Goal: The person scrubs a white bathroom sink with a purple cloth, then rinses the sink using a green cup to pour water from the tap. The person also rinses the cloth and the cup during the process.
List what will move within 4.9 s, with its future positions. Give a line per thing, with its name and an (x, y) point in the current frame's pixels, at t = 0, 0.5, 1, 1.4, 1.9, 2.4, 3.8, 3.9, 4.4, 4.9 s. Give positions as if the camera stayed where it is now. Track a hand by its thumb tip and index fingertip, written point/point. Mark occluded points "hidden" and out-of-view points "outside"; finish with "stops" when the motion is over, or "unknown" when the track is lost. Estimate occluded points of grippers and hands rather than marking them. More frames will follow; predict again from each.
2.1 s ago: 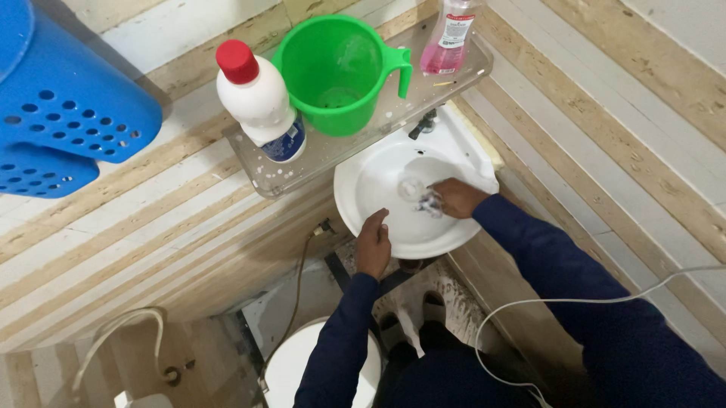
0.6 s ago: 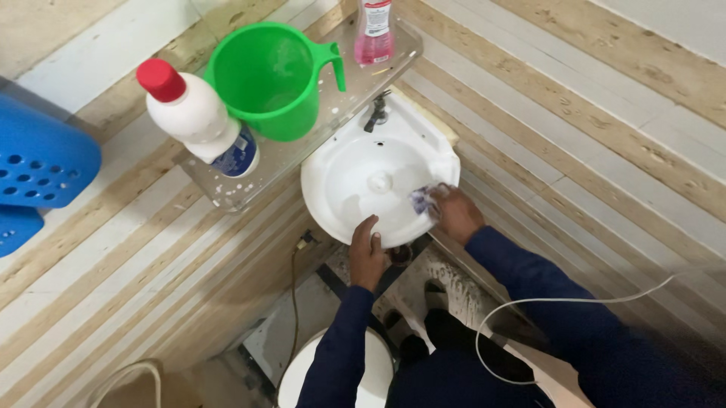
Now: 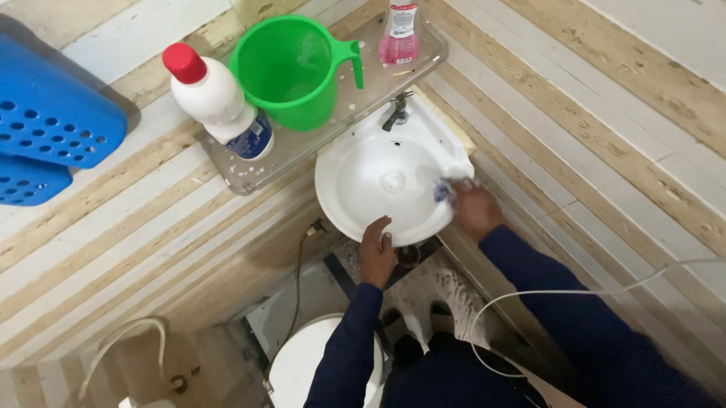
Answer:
purple scrubbing cloth: (444, 192) (448, 194) (417, 229) (410, 233) (365, 233) (363, 234) (339, 203) (337, 198) (340, 202) (334, 179)
left hand: (386, 234)/(389, 219) (386, 234)/(389, 219) (384, 232)/(389, 217) (372, 236)/(371, 221) (342, 240)/(346, 221) (340, 238)/(343, 219) (325, 223)/(326, 208) (324, 221)/(324, 207) (329, 219)/(329, 205) (331, 211)/(328, 199)
right hand: (452, 199)/(451, 184) (458, 201)/(455, 194) (430, 239)/(423, 226) (432, 243)/(416, 232) (385, 246)/(373, 232) (381, 249)/(376, 237) (348, 216)/(342, 206) (345, 213)/(336, 199) (350, 217)/(342, 207) (344, 189)/(335, 179)

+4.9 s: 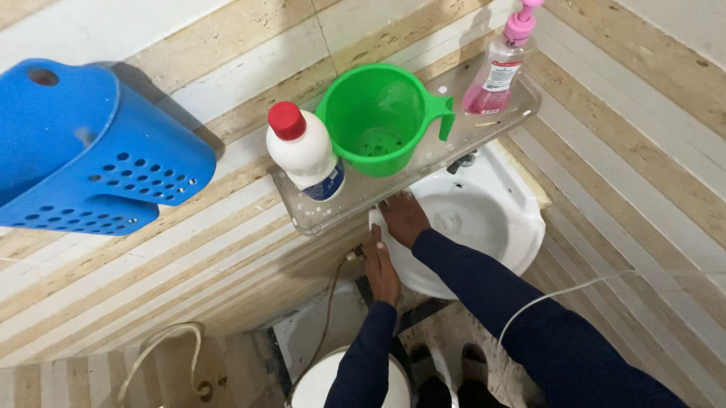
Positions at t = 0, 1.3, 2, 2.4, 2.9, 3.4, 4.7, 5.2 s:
purple scrubbing cloth: (382, 205) (394, 195) (420, 188) (434, 187) (435, 190) (466, 189) (481, 216) (459, 231)
left hand: (380, 242)/(375, 226) (379, 244)/(377, 224) (392, 240)/(392, 222) (400, 238)/(400, 220) (404, 240)/(404, 222) (418, 236)/(416, 219) (424, 237)/(422, 220) (439, 245)/(432, 224)
right hand: (392, 216)/(383, 205) (405, 206)/(400, 193) (422, 194)/(424, 187) (439, 196)/(441, 181) (443, 199)/(443, 184) (479, 200)/(480, 184) (493, 230)/(493, 220) (469, 232)/(476, 219)

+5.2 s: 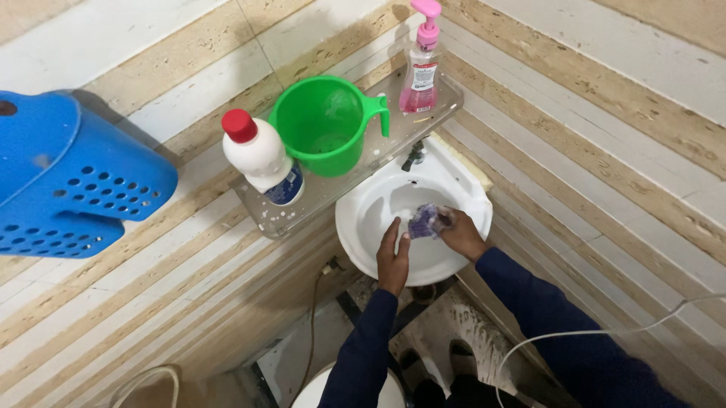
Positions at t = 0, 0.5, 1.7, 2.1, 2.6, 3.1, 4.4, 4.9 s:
purple scrubbing cloth: (425, 222) (416, 232) (408, 224) (409, 224) (415, 220) (427, 173) (423, 124) (395, 101)
left hand: (407, 234)/(398, 218) (409, 232)/(404, 220) (409, 218)/(403, 207) (408, 217)/(402, 207) (411, 220)/(397, 205) (406, 215)/(395, 200) (407, 154)/(407, 130) (398, 162)/(392, 138)
right hand: (434, 222)/(439, 209) (424, 234)/(418, 224) (422, 157)/(426, 145) (425, 157)/(425, 146) (425, 217)/(417, 204) (440, 172)/(437, 156) (432, 114)/(435, 103) (402, 108)/(397, 75)

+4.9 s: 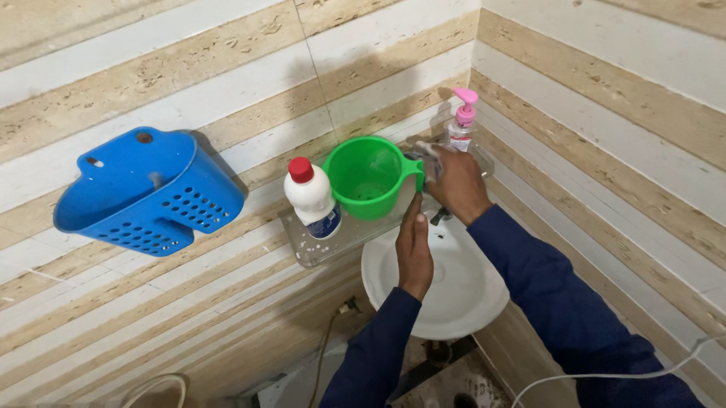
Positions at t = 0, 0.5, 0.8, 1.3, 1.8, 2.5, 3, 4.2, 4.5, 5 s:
purple scrubbing cloth: (424, 165) (426, 176) (428, 183) (430, 193) stops
green plastic cup: (366, 177) (366, 177) (371, 179) (405, 171) (419, 190) (436, 256) (431, 264) stops
metal tap handle: (444, 212) (444, 212) (444, 212) (444, 212) (444, 212) (444, 212) (444, 212) (456, 206) (458, 208) (461, 209)
left hand: (420, 216)/(418, 196) (414, 218)/(409, 196) (413, 220)/(406, 198) (399, 241)/(396, 221) (401, 256)/(388, 232) (408, 288)/(398, 267) (414, 278)/(398, 265) (411, 271)/(401, 263) stops
right hand: (428, 172)/(427, 146) (427, 175)/(414, 163) (413, 181)/(415, 166) (452, 188)/(454, 173) (470, 213)/(473, 194) (483, 267)/(482, 250) (471, 271)/(469, 256) (446, 212)/(446, 208) (443, 212)/(440, 208) (458, 219)/(448, 207)

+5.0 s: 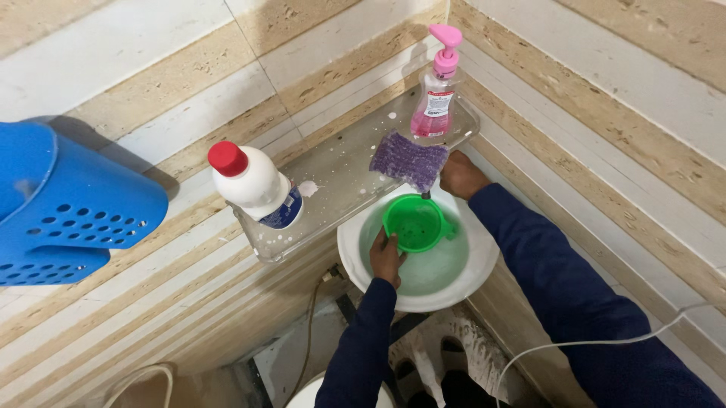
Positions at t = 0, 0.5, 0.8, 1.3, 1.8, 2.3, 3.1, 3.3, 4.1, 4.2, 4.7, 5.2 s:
right hand: (443, 175)/(431, 162) (436, 181)/(430, 165) (425, 168)/(419, 158) (437, 174)/(422, 158) (435, 186)/(431, 168) (412, 204)/(406, 205) (406, 209)/(403, 214) (408, 208)/(404, 213) (402, 209)/(402, 215) (402, 210)/(400, 218) (410, 206)/(403, 208) (412, 217)/(412, 213)

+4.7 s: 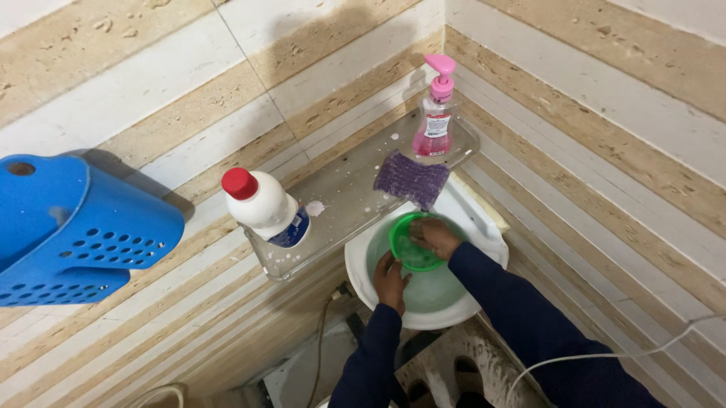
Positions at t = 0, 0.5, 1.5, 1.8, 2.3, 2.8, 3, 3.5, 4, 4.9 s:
purple scrubbing cloth: (411, 180) (411, 180) (411, 180) (411, 180) (411, 180) (397, 163) stops
left hand: (398, 260)/(394, 251) (403, 259)/(397, 251) (412, 247)/(419, 226) (411, 242)/(417, 218) (400, 243)/(405, 216) (386, 239)/(392, 213) (389, 240)/(394, 211) (394, 246)/(401, 224) (392, 251)/(399, 232) (386, 249)/(397, 234)
right hand: (417, 221)/(411, 224) (419, 233)/(419, 229) (439, 231)/(431, 223) (438, 224)/(436, 204) (431, 222)/(440, 216) (411, 216)/(393, 198) (420, 219)/(402, 204) (432, 252)/(423, 237) (431, 277)/(423, 260) (426, 271)/(427, 265)

